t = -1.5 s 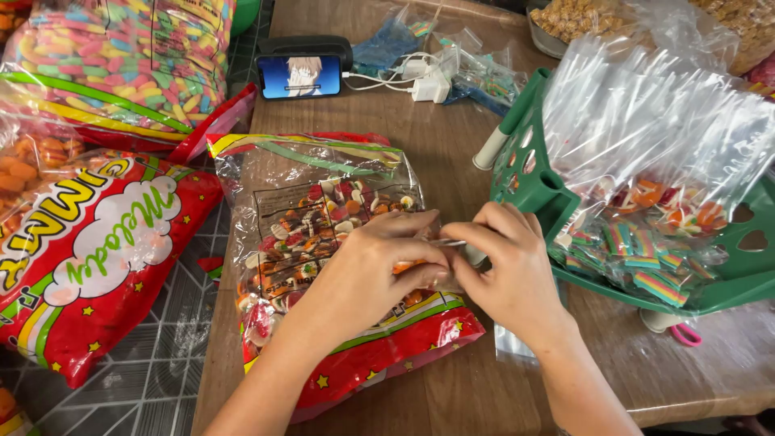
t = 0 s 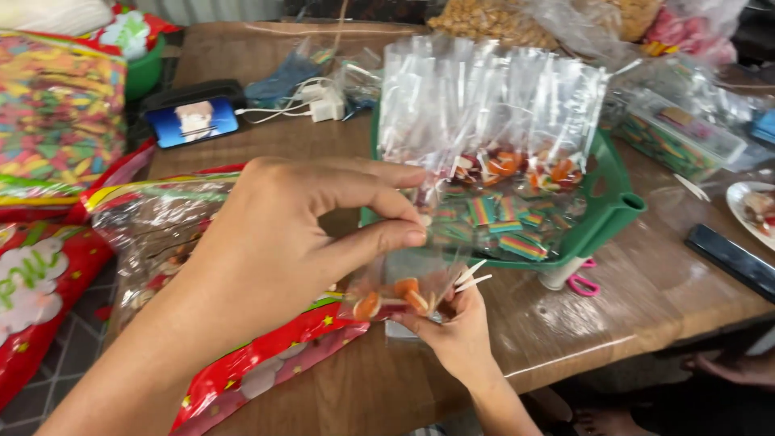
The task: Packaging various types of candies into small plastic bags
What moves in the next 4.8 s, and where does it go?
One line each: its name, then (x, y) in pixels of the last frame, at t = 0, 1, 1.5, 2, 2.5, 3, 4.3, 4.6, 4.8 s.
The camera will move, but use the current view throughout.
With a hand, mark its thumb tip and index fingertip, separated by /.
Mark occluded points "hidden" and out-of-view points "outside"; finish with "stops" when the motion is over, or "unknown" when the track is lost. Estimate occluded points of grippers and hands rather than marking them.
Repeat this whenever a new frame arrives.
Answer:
white plastic tweezers: (470, 277) (507, 317) hidden hidden hidden (580, 324) hidden (543, 351) (497, 335)
small clear bag of gummies: (406, 276) (499, 145) (480, 145) (469, 144) (479, 142) (470, 159) stops
small clear plastic candy bag: hidden hidden hidden hidden hidden (430, 291) hidden hidden (408, 373)
left hand: (416, 231)/(419, 235) (504, 83)/(499, 85) (482, 78)/(488, 46) (444, 214)/(459, 210) (460, 205)/(459, 187) (409, 336)/(425, 329) (427, 407)/(422, 409) unknown
right hand: (394, 315)/(422, 290) (469, 323)/(490, 333) (460, 187)/(484, 167) (478, 170)/(489, 162) (469, 175)/(495, 156) (523, 332)/(551, 334) unknown

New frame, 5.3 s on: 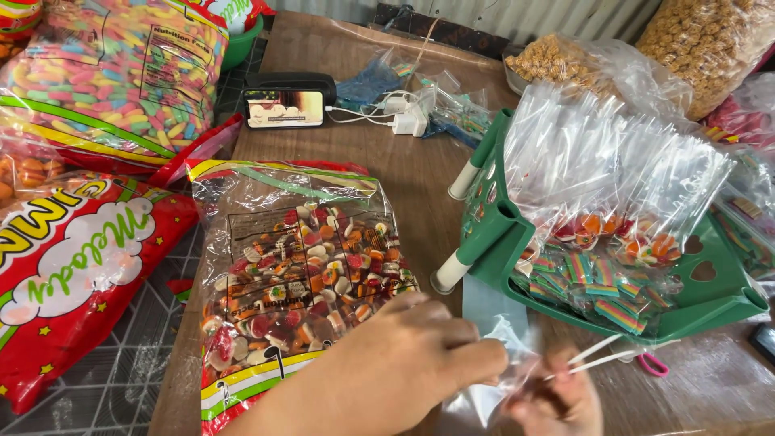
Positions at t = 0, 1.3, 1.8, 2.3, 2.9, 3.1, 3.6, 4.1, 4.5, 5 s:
white plastic tweezers: (593, 355) (377, 393) (416, 374) (460, 354) (400, 402) (404, 400) (413, 393) (435, 286) (392, 392) (429, 364)
small clear plastic candy bag: (499, 373) (394, 247) (393, 248) (400, 258) (400, 268) (402, 269) (401, 272) stops
left hand: (468, 375)/(481, 368) (377, 277)/(371, 282) (378, 281)/(371, 283) (386, 286)/(379, 289) (389, 293)/(386, 291) (390, 294)/(386, 294) (389, 293)/(386, 295) (390, 302)/(391, 299) (388, 292)/(390, 290) (390, 295)/(390, 291)
right hand: (508, 417)/(542, 378) (387, 401)/(390, 384) (358, 391)/(358, 401) (481, 353)/(472, 345) (417, 408)/(418, 389) (390, 389)/(401, 390) (428, 391)/(426, 382) (444, 299)/(446, 287) (403, 397)/(405, 389) (412, 377)/(415, 395)

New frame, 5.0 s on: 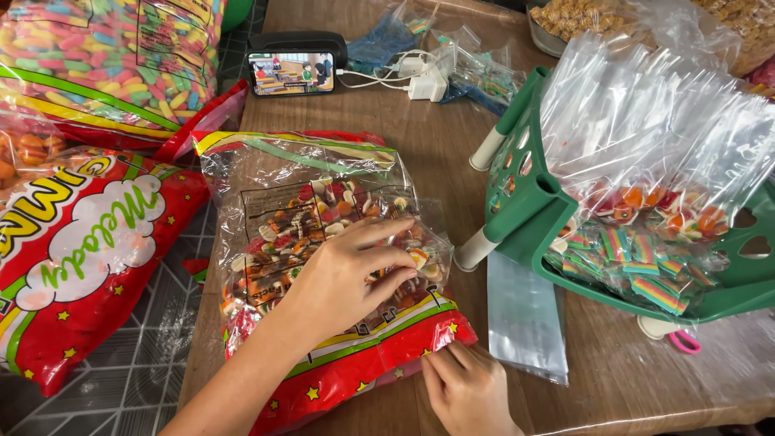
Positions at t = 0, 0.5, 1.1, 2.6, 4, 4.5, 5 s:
white plastic tweezers: (451, 341) (494, 311) hidden hidden hidden (465, 361) (445, 372)
right hand: (432, 352)/(436, 369) (508, 319)/(499, 307) (389, 362)/(392, 358) (377, 374)/(388, 378) (384, 369)/(393, 387) (484, 354)/(468, 352) (458, 367)/(444, 354)

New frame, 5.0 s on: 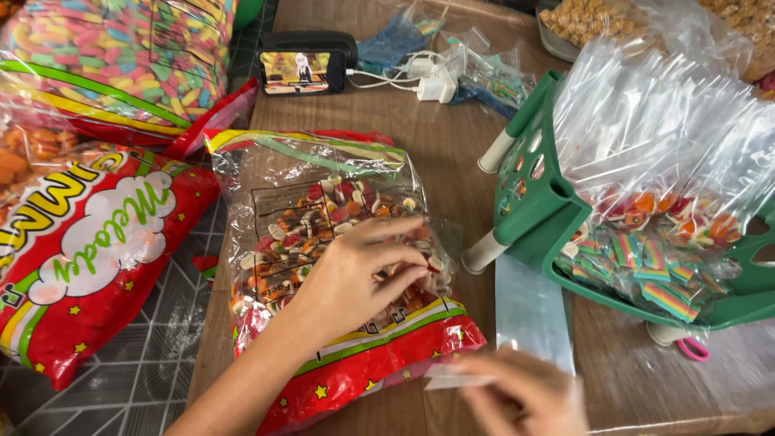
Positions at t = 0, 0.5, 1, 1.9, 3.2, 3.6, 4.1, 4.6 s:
white plastic tweezers: (454, 377) hidden hidden (494, 310) (422, 397) (451, 370) (487, 336) (405, 399)
right hand: (467, 371)/(453, 358) (403, 367)/(411, 388) (410, 363)/(422, 389) (500, 320)/(486, 302) (444, 385)/(429, 371) (409, 366)/(416, 388) (506, 343)/(489, 327) (431, 406)/(412, 385)

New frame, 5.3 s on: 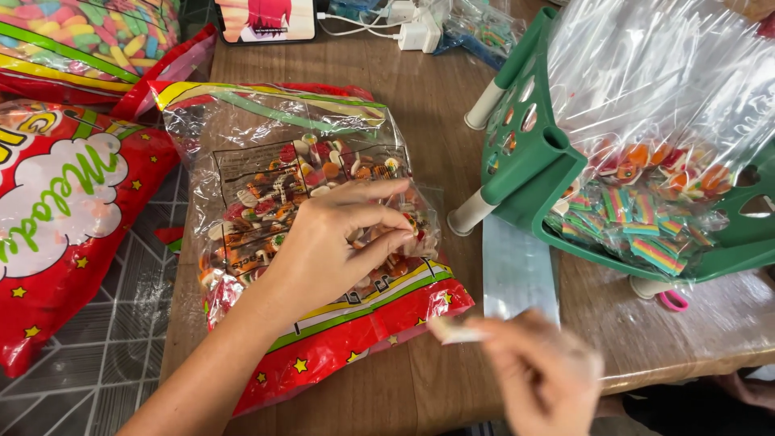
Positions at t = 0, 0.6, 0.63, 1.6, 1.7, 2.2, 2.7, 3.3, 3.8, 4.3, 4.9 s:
white plastic tweezers: (464, 333) (357, 366) (353, 360) (464, 231) (437, 223) hidden hidden (464, 213) (650, 262) (624, 292) (648, 328)
small clear plastic candy bag: (417, 226) (419, 227) (419, 226) (423, 239) (417, 241) (406, 230) (408, 226) (440, 241) (569, 150) (603, 250) outside
left hand: (405, 234)/(408, 234) (405, 230)/(407, 231) (404, 230)/(407, 230) (409, 243)/(411, 244) (409, 244)/(412, 244) (397, 220)/(399, 214) (394, 222)/(397, 214) (434, 242)/(440, 240) (593, 135)/(582, 133) (673, 250)/(660, 250) outside
right hand: (482, 330)/(465, 321) (383, 369)/(364, 359) (377, 364)/(363, 362) (477, 240)/(466, 228) (453, 233)/(445, 219) (344, 371)/(343, 377) (350, 357)/(354, 366) (475, 221)/(472, 211) (672, 273)/(608, 275) (553, 332)/(592, 295) (580, 325)/(611, 326)

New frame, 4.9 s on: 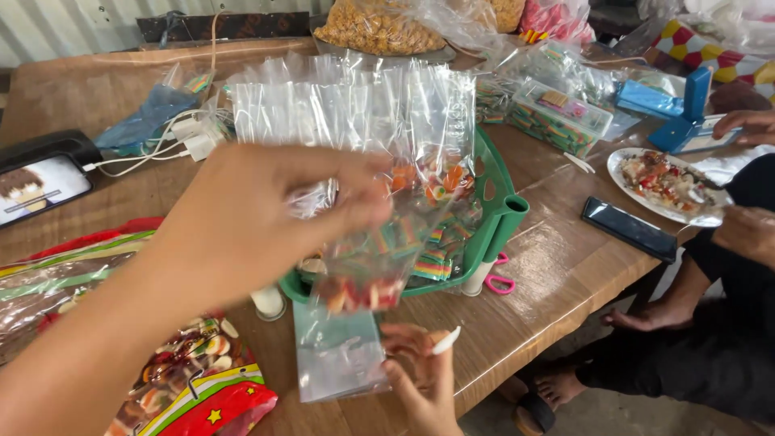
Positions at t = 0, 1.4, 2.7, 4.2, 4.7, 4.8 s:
white plastic tweezers: (446, 342) (439, 371) (450, 363) (407, 364) (458, 403) (453, 413)
small clear plastic candy bag: (361, 264) (450, 163) (440, 171) (364, 200) stops
empty small clear plastic bag: hidden hidden hidden (340, 347) (363, 398) (345, 411)
left hand: (385, 208)/(378, 217) (437, 209)/(460, 204) (402, 220)/(419, 216) (333, 320)/(317, 331) outside/(326, 429) outside
right hand: (386, 368)/(417, 354) (401, 370)/(423, 381) (410, 367)/(430, 379) (381, 372)/(401, 375) (407, 406)/(430, 396) (417, 418)/(427, 413)

